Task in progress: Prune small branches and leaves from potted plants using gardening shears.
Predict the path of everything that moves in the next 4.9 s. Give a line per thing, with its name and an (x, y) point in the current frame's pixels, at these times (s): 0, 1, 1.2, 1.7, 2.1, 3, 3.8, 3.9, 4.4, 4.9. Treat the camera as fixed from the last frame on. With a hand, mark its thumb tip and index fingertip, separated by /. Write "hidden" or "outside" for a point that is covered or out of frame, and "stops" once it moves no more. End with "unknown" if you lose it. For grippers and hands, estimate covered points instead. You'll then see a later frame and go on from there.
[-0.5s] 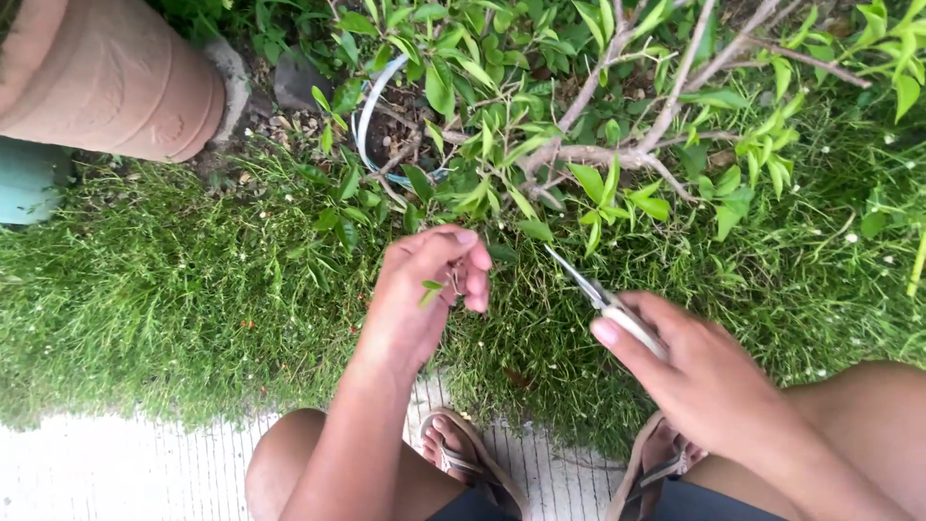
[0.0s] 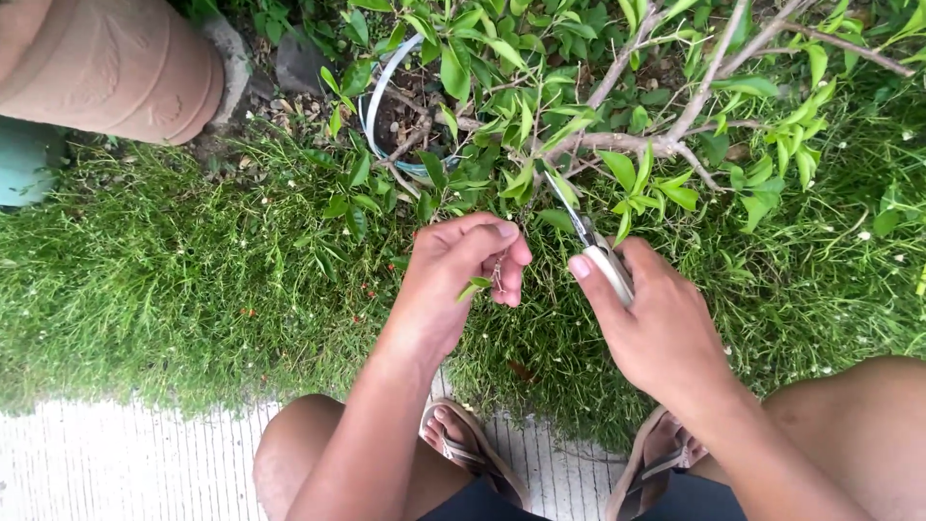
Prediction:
white-handled gardening shears: (595, 246) (582, 269) (583, 273) (580, 234) (590, 239) (589, 218) (575, 213) (576, 220) (591, 246) (597, 264)
small leafy twig clippings: (485, 281) (454, 271) (456, 278) (437, 260) (460, 283) (472, 293) (474, 299) (472, 299) (470, 297) (504, 283)
left hand: (506, 228)/(519, 254) (479, 220)/(495, 245) (477, 225)/(494, 247) (457, 207)/(478, 232) (479, 226)/(493, 250) (492, 234)/(505, 259) (491, 239)/(500, 268) (491, 238)/(500, 269) (491, 240)/(504, 266) (488, 230)/(510, 262)
right hand: (579, 262)/(610, 275) (585, 284)/(577, 285) (568, 289)/(583, 284) (570, 257)/(588, 244) (584, 260)/(597, 244) (575, 240)/(605, 221) (560, 231)/(594, 220) (565, 237)/(599, 227) (582, 267)/(611, 270) (583, 282)/(609, 275)

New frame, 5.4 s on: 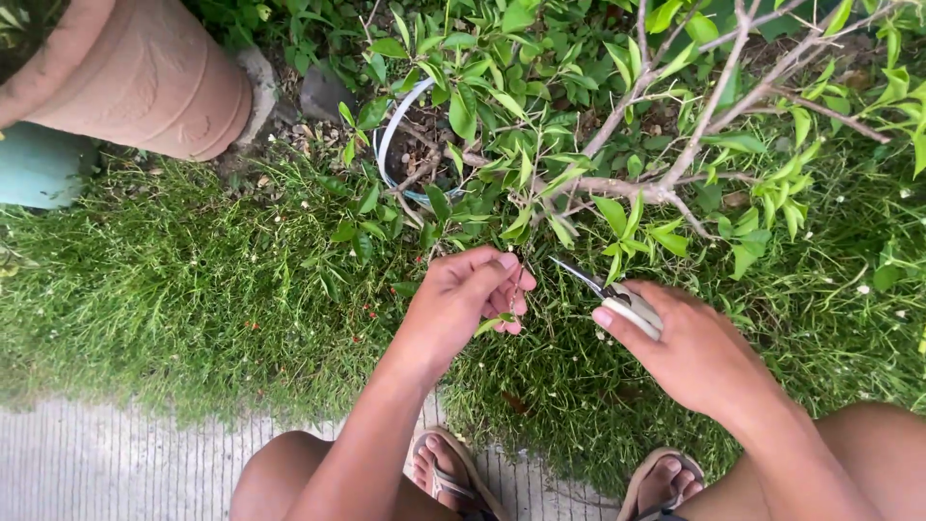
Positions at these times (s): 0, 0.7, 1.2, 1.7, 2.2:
white-handled gardening shears: (608, 295) (606, 299) (660, 303) (602, 209) (575, 209)
right hand: (598, 313)/(626, 291) (597, 318)/(630, 288) (657, 349)/(691, 270) (631, 249)/(637, 165) (607, 243)/(603, 165)

